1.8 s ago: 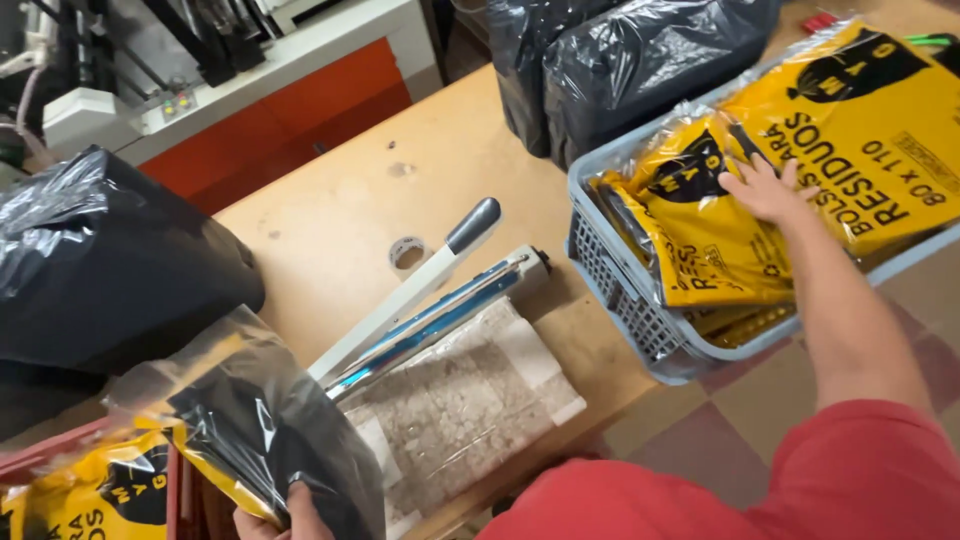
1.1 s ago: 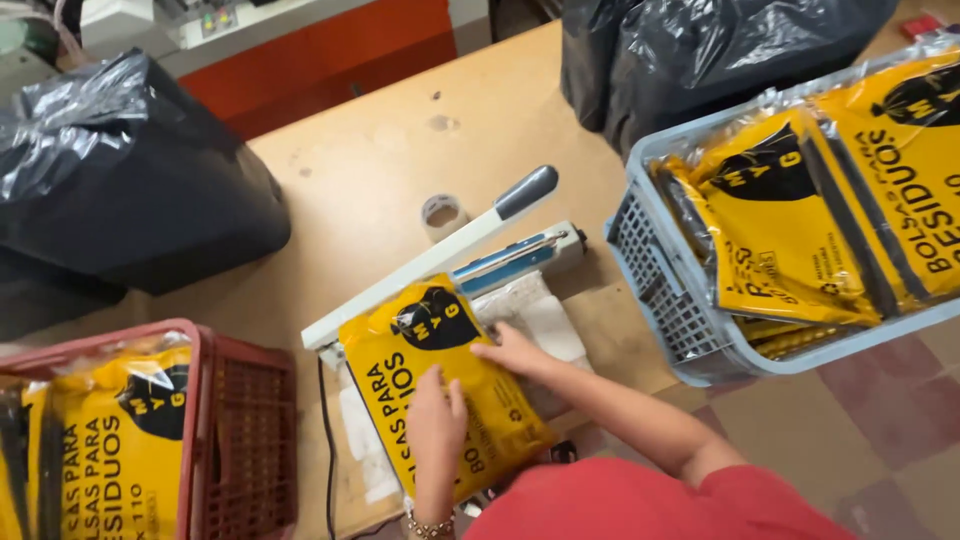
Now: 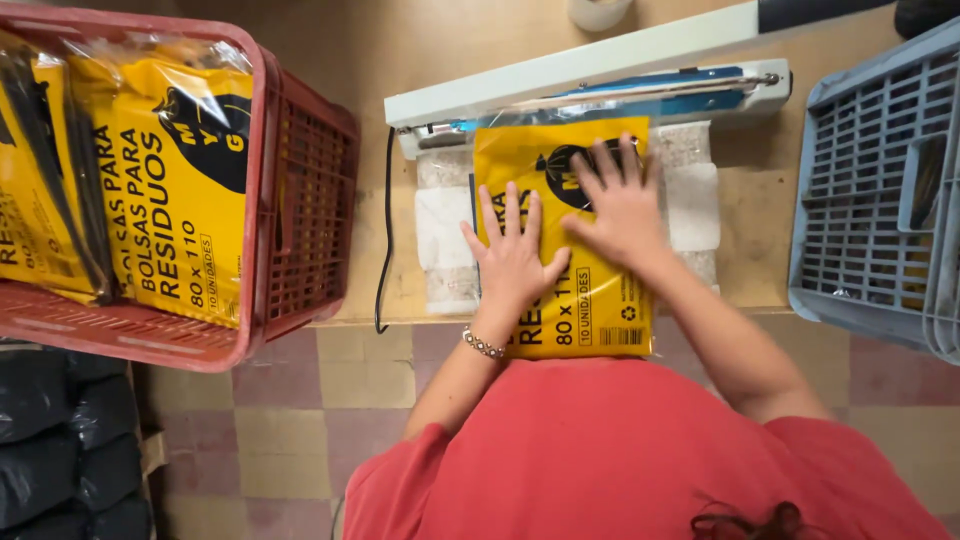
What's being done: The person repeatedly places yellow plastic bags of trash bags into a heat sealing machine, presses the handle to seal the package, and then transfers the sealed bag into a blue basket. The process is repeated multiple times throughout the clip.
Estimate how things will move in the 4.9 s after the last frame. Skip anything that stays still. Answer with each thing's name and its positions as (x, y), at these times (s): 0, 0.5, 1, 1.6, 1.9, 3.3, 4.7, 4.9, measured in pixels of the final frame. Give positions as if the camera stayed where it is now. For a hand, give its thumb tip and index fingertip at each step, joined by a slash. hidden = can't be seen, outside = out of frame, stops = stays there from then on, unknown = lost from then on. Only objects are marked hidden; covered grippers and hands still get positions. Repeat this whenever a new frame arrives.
heat sealer handle arm: (630, 57) (630, 57) (630, 57) (630, 57) (630, 57) (603, 76) (597, 95) (600, 95)
yellow trash bag package: (564, 240) (572, 228) (575, 231) (579, 222) stops
left hand: (566, 251)/(537, 196) (638, 286)/(629, 216) (483, 139)/(473, 135) (478, 128)/(467, 135) (473, 126)/(464, 134) (625, 171)/(555, 118) (516, 194)/(490, 195) (513, 195)/(492, 191)
right hand: (554, 220)/(571, 156) (633, 119)/(655, 119) (665, 109)/(671, 104) (659, 94)/(654, 93) (657, 91)/(653, 90) (584, 30)/(609, 54) (580, 65)/(610, 79) (580, 65)/(611, 79)

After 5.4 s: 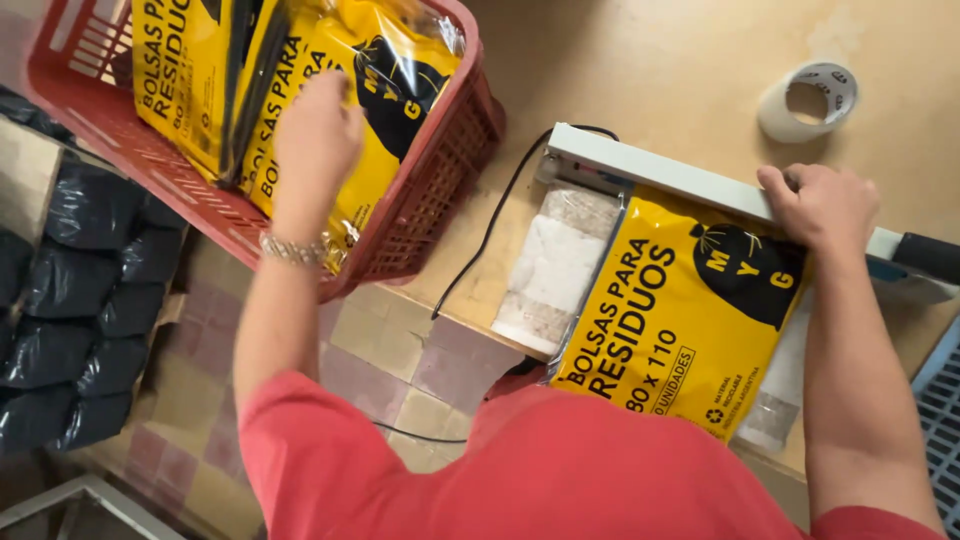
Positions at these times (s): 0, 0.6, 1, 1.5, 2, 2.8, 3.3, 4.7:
heat sealer handle arm: (765, 204) (761, 206) (786, 184) (838, 185) stops
yellow trash bag package: (682, 315) (682, 315) (682, 315) (672, 319) outside outside stops
yellow trash bag package: (348, 135) (327, 122) (298, 72) (372, 147) (500, 258) (655, 315) (656, 300) (666, 299)
left hand: (362, 113)/(356, 97) (314, 102)/(306, 89) outside/(199, 27) (173, 237)/(114, 221) (448, 300)/(391, 231) (610, 244)/(605, 227) (617, 173)/(604, 171) (712, 251)/(687, 212)
right hand: (763, 170)/(780, 194) (763, 157)/(783, 207) (764, 194)/(810, 162) (711, 318)/(768, 321) outside (742, 295)/(766, 285) (793, 237)/(798, 239) (808, 223)/(803, 214)

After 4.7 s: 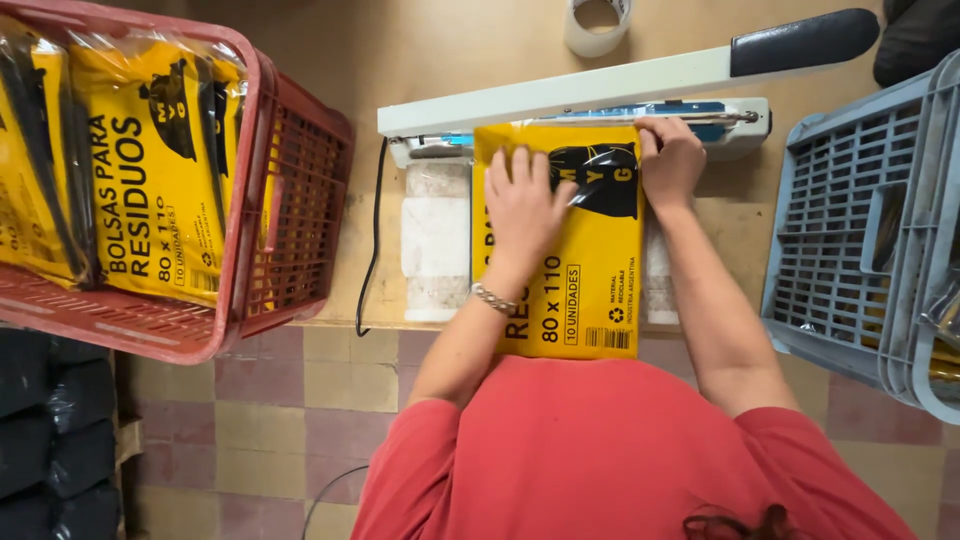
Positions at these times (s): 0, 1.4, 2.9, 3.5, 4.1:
heat sealer handle arm: (630, 78) (578, 112) (593, 121) (598, 117) (600, 112)
left hand: (566, 182)/(532, 156) (584, 196)/(525, 150) (514, 182)/(483, 180) (229, 159)/(222, 153) (148, 159)/(96, 154)
right hand: (642, 128)/(634, 122) (579, 79)/(596, 89) (603, 95)/(602, 102) (602, 92)/(599, 99) (604, 71)/(595, 86)

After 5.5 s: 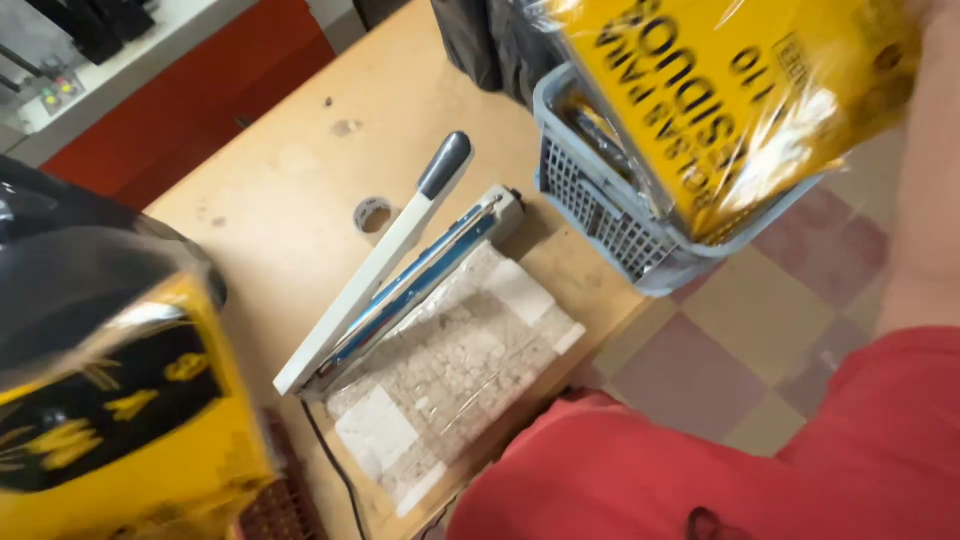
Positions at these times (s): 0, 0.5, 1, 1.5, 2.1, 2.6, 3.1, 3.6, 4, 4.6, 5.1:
heat sealer handle arm: (378, 262) (378, 262) (378, 262) (378, 262) (378, 262) (378, 262) (378, 262) (378, 262) (389, 249) (408, 273) (413, 266)
yellow trash bag package: (735, 90) (785, 50) outside hidden hidden hidden hidden hidden hidden hidden hidden
yellow trash bag package: hidden hidden (398, 357) (448, 369) (475, 366) (469, 353) (464, 357) stops

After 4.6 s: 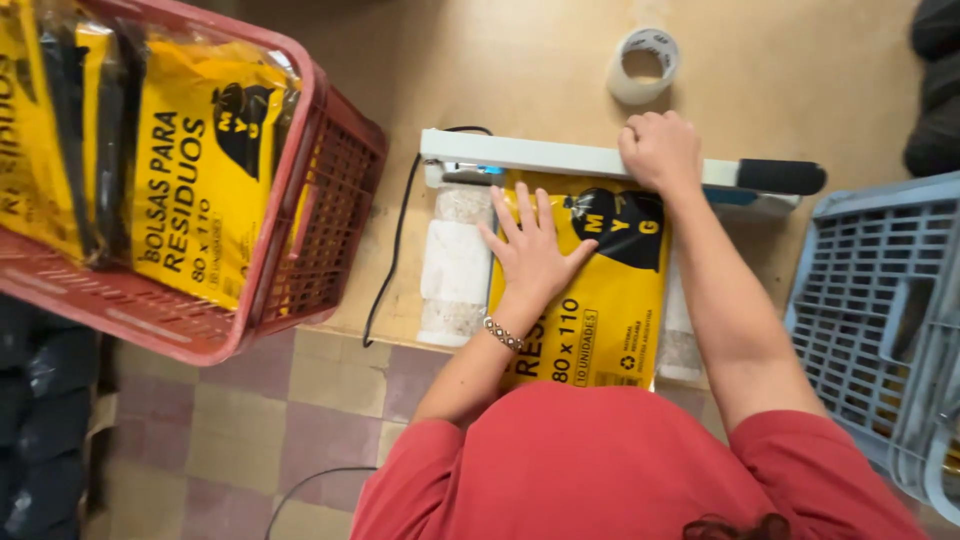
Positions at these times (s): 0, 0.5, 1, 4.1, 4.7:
heat sealer handle arm: (621, 162) (636, 164) (635, 166) (684, 141) (684, 141)
yellow trash bag package: (207, 168) (207, 168) (207, 168) hidden (568, 274)
left hand: (596, 247)/(541, 192) (256, 135)/(236, 111) (188, 158)/(132, 146) unknown
right hand: (623, 130)/(631, 138) (634, 136)/(638, 146) (637, 134)/(638, 149) (911, 332)/outside (654, 212)/(672, 196)

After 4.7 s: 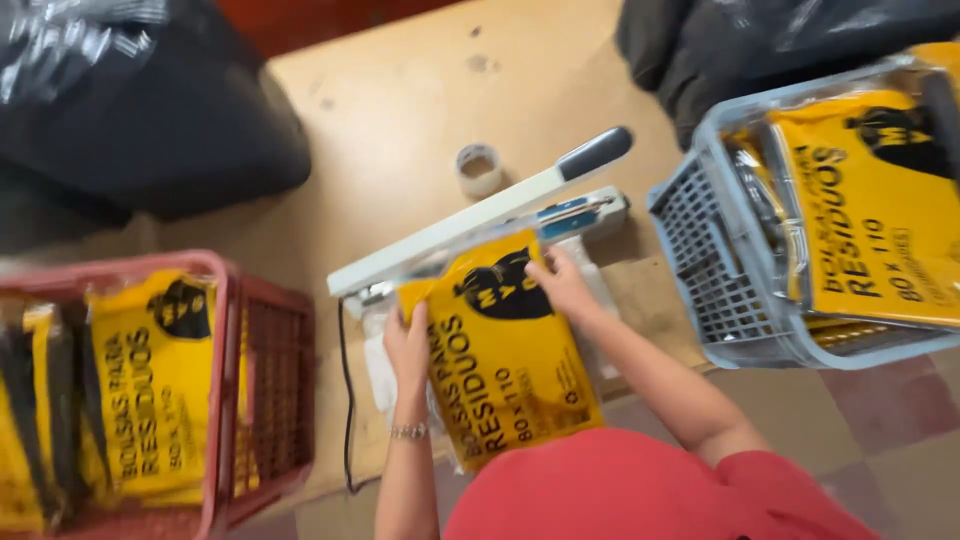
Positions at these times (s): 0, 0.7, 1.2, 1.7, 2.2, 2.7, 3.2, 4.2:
heat sealer handle arm: (483, 213) (483, 213) (483, 213) (483, 213) (486, 211) (484, 233) stops
left hand: (421, 304)/(413, 304) (402, 285)/(393, 289) (404, 285)/(405, 280) (403, 279)/(394, 292) (397, 294)/(393, 294) (406, 278)/(394, 291) (443, 308)/(403, 299) (4, 441)/outside
right hand: (523, 265)/(535, 249) (543, 232)/(548, 229) (538, 229)/(530, 225) (540, 223)/(538, 219) (447, 192)/(467, 194) (478, 213)/(484, 217) (483, 215)/(486, 219) (481, 216)/(489, 223)

